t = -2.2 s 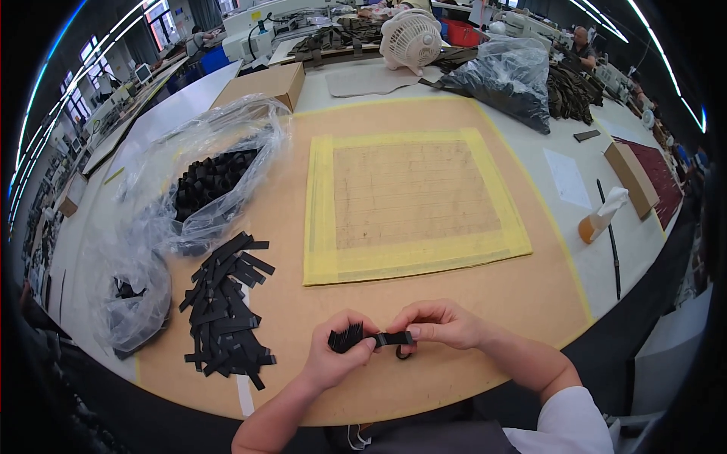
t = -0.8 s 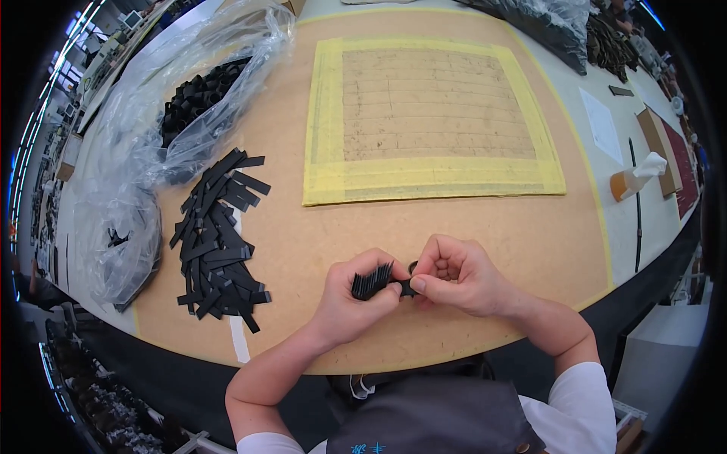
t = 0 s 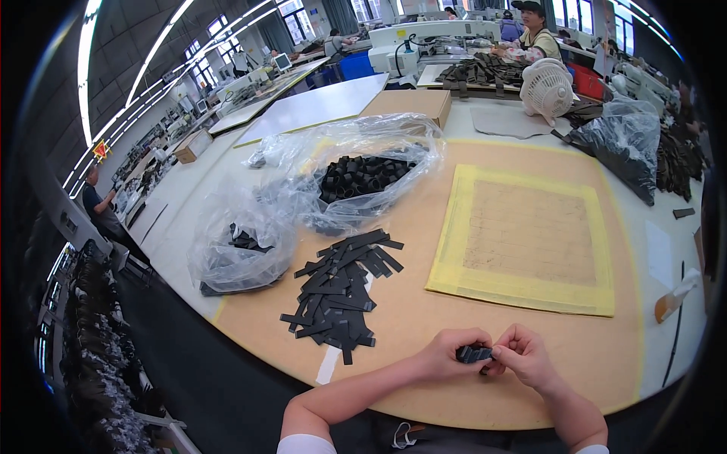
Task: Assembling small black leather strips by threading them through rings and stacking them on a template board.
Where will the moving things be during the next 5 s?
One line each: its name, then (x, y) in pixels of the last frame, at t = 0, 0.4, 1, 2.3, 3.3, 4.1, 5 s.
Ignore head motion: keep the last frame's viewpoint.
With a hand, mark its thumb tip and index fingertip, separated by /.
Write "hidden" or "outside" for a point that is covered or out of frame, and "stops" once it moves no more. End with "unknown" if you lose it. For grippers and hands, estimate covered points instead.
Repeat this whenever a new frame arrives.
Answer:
bundle of black leather strips: (468, 354) (469, 359) (465, 351) (459, 356) (467, 353) (469, 351) (466, 316)
black leather strip loop: (485, 353) (485, 358) (492, 356) (488, 370) (494, 342) (493, 340) (493, 333)
left hand: (488, 360)/(491, 348) (484, 367)/(491, 351) (484, 366)/(488, 352) (477, 377)/(481, 370) (489, 357)/(486, 353) (487, 355)/(481, 354) (482, 323)/(487, 314)
right hand: (497, 349)/(500, 348) (491, 355)/(489, 360) (498, 358)/(497, 360) (483, 380)/(496, 377) (499, 344)/(500, 346) (496, 344)/(497, 345) (498, 332)/(499, 336)

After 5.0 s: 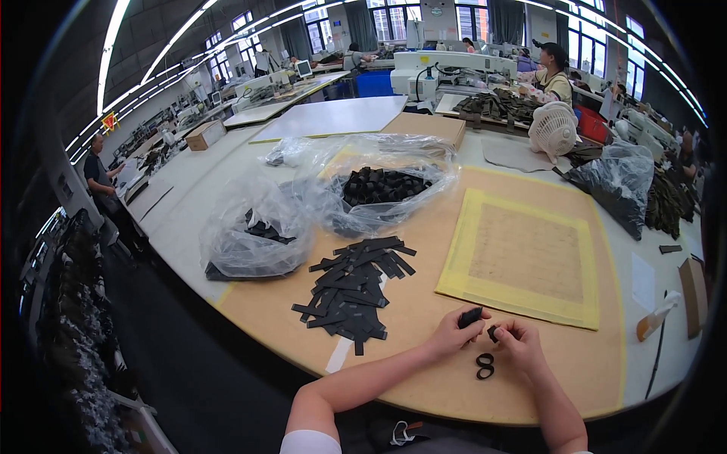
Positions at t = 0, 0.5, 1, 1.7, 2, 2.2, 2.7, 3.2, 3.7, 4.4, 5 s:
bundle of black leather strips: (469, 318) (476, 328) (476, 327) (475, 330) (480, 340) (480, 339) (474, 321) (474, 322) (461, 314) (478, 333) (480, 330)
black leather strip loop: (493, 334) (496, 335) (495, 330) (498, 325) (498, 330) (497, 332) (504, 326) (483, 359) stops
black leather strip loop: hidden hidden hidden hidden hidden hidden hidden hidden (497, 333) (510, 343) (516, 340)
left hand: (483, 324)/(487, 318) (491, 338)/(495, 327) (491, 337)/(492, 326) (490, 336)/(489, 333) (495, 342)/(492, 339) (495, 342)/(493, 340) (492, 325)/(489, 324) (488, 324)/(495, 314) (479, 316)/(481, 314) (490, 345)/(488, 349) (496, 341)/(497, 336)
right hand: (497, 333)/(497, 337) (503, 331)/(501, 329) (500, 336)/(501, 325) (505, 329)/(503, 332) (505, 327)/(505, 336) (505, 326)/(502, 336) (509, 324)/(509, 329) (487, 341)/(490, 336) (501, 335)/(501, 331) (502, 345)/(502, 341) (505, 340)/(510, 340)

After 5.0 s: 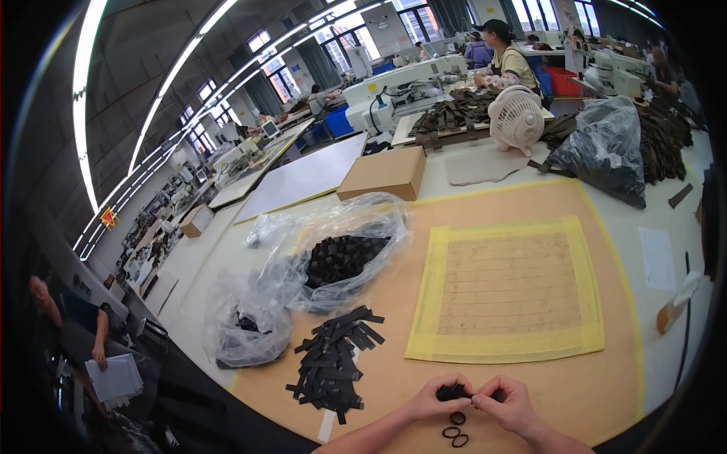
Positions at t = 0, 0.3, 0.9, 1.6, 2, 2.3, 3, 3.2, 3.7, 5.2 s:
bundle of black leather strips: (450, 393) (450, 391) (451, 391) (450, 392) (450, 392) (451, 391) (441, 390) (446, 396) (451, 399) (433, 399)
black leather strip loop: (491, 396) (488, 395) (487, 397) (486, 396) (488, 395) (488, 396) (472, 401) (470, 406) (469, 408) (456, 409)
left hand: (468, 400)/(470, 394) (466, 398)/(468, 394) (465, 398)/(470, 392) (465, 398)/(469, 392) (465, 398)/(467, 392) (466, 399)/(469, 392) (456, 398)/(461, 391) (459, 405)/(464, 398) (462, 408)/(467, 402) (447, 406)/(452, 400)
right hand: (476, 400)/(483, 398) (475, 398)/(483, 397) (473, 398)/(482, 397) (473, 398)/(481, 398) (475, 398)/(484, 396) (475, 399)/(483, 397) (484, 398)/(477, 395) (483, 406)/(478, 403) (476, 408)/(480, 406) (464, 407)/(471, 407)

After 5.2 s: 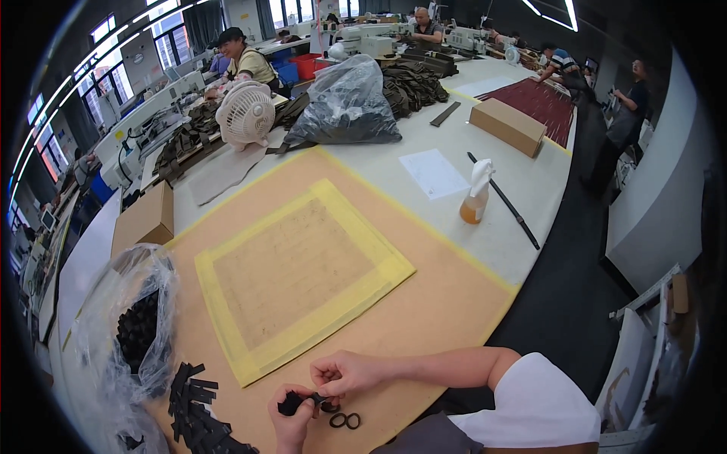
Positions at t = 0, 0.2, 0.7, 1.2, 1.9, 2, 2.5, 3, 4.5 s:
bundle of black leather strips: (292, 403) (292, 402) (296, 398) (301, 398) (314, 395) (313, 397) (316, 396) (307, 395) (316, 391)
black leather strip loop: (319, 398) (320, 396) (324, 391) (327, 391) (329, 382) stops
left hand: (310, 401)/(308, 394) (311, 398)/(310, 392) (313, 394)/(313, 388) (318, 395)/(317, 390) (332, 391)/(322, 381) (332, 392)/(323, 382) (331, 395)/(324, 384) (328, 394)/(319, 384) (342, 392)/(336, 384)
right hand: (322, 392)/(329, 388) (322, 388)/(328, 385) (323, 386)/(327, 380) (325, 387)/(330, 380) (330, 377)/(336, 370) (329, 378)/(335, 371) (327, 382)/(330, 380) (333, 382)/(334, 381) (330, 378)/(345, 379)

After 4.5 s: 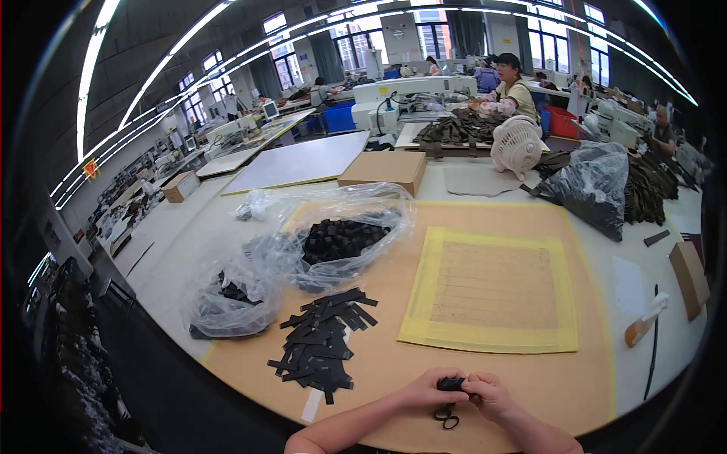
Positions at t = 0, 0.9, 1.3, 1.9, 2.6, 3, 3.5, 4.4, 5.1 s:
bundle of black leather strips: (448, 384) (437, 372) (433, 368) (442, 374) (449, 366) (442, 357) (440, 364) (435, 382) (439, 377)
black leather strip loop: (461, 385) (463, 367) (460, 362) (461, 370) (456, 396) stops
black leather strip: hidden hidden hidden hidden hidden (472, 360) (464, 372) (472, 386) (475, 381)
left hand: (464, 398)/(465, 389) (458, 374)/(455, 375) (454, 370)/(453, 370) (458, 375)/(453, 378) (464, 365)/(471, 352) (459, 355)/(464, 348) (457, 370)/(466, 368) (449, 390)/(450, 387) (454, 385)/(454, 380)
right hand: (470, 381)/(478, 390) (473, 368)/(468, 375) (472, 366)/(466, 370) (465, 379)/(466, 379) (461, 370)/(464, 366) (472, 362)/(474, 360) (474, 367)/(471, 365) (464, 386)/(467, 386) (465, 382)/(469, 382)

